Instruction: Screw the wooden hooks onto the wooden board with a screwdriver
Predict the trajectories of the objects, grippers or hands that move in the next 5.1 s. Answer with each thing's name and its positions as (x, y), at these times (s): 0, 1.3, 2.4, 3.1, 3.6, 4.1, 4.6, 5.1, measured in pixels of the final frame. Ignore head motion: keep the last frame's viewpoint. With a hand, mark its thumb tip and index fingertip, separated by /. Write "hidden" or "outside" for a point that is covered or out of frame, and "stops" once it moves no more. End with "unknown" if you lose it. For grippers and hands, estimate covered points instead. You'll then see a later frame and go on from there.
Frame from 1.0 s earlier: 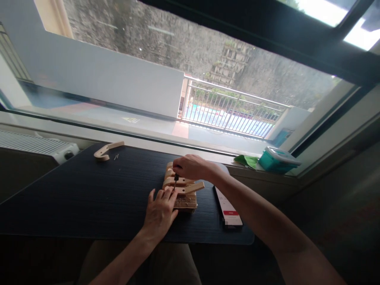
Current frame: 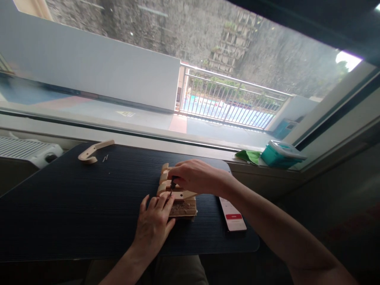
right hand: (177, 179)/(173, 184) (170, 178)/(175, 181) (178, 175)/(174, 179) (175, 175)/(176, 181) (173, 170)/(176, 176) (178, 173)/(177, 177) (180, 174)/(175, 178) (177, 173)/(174, 174)

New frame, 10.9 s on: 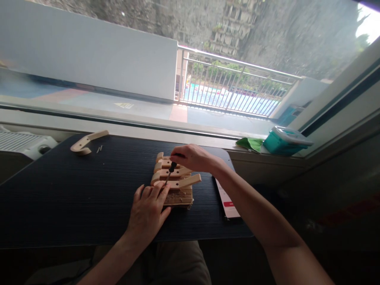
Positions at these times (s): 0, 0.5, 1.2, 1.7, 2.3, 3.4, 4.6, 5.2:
small black-handled screwdriver: (172, 167) (172, 169) (171, 172) (169, 167) (174, 172) (164, 172) stops
right hand: (171, 158)/(172, 162) (174, 163)/(171, 162) (172, 165)/(169, 167) (167, 158)/(168, 159) (174, 165)/(175, 167) (159, 159)/(167, 163) (160, 166)/(167, 168) (161, 166)/(167, 169)

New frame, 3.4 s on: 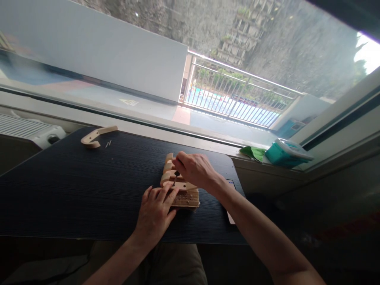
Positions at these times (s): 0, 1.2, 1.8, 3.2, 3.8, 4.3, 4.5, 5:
right hand: (174, 160)/(180, 164) (176, 167)/(180, 170) (177, 167)/(180, 170) (183, 167)/(181, 170) (179, 168)/(180, 173) (179, 164)/(183, 168) (180, 170)/(180, 172) (177, 168)/(182, 167)

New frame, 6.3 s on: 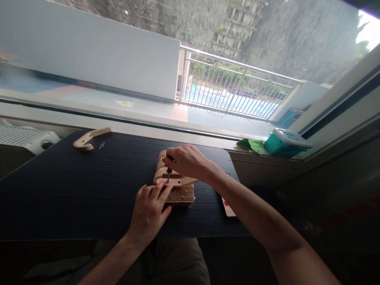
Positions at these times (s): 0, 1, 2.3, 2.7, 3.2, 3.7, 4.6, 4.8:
left hand: (166, 200)/(173, 184) (166, 201)/(172, 184) (166, 201)/(172, 184) (166, 201)/(172, 184) (166, 201)/(173, 184) (167, 201)/(172, 184) (178, 213)/(183, 193) (224, 234)/(220, 199)
right hand: (163, 158)/(172, 162) (171, 164)/(168, 167) (169, 162)/(174, 165) (171, 162)/(173, 168) (168, 160)/(173, 166) (171, 158)/(174, 164) (169, 161)/(170, 167) (169, 162)/(169, 167)

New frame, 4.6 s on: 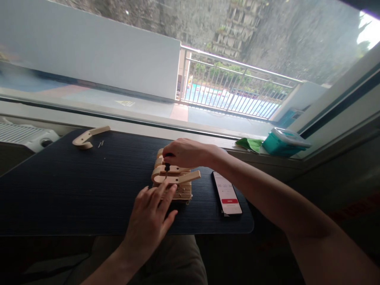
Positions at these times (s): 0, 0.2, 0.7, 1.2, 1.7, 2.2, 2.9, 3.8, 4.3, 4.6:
small black-handled screwdriver: (167, 167) (167, 167) (169, 169) (170, 168) (161, 167) stops
smartphone showing a timer: (226, 193) (226, 193) (229, 197) (231, 201) (88, 230) outside outside (30, 177) outside (7, 184)
left hand: (174, 209)/(179, 189) (220, 230)/(217, 196) unknown
right hand: (166, 158)/(167, 163) (166, 159)/(166, 163) (164, 162)/(164, 163) (169, 159)/(170, 161) (159, 160)/(165, 166) (160, 165)/(161, 165) stops

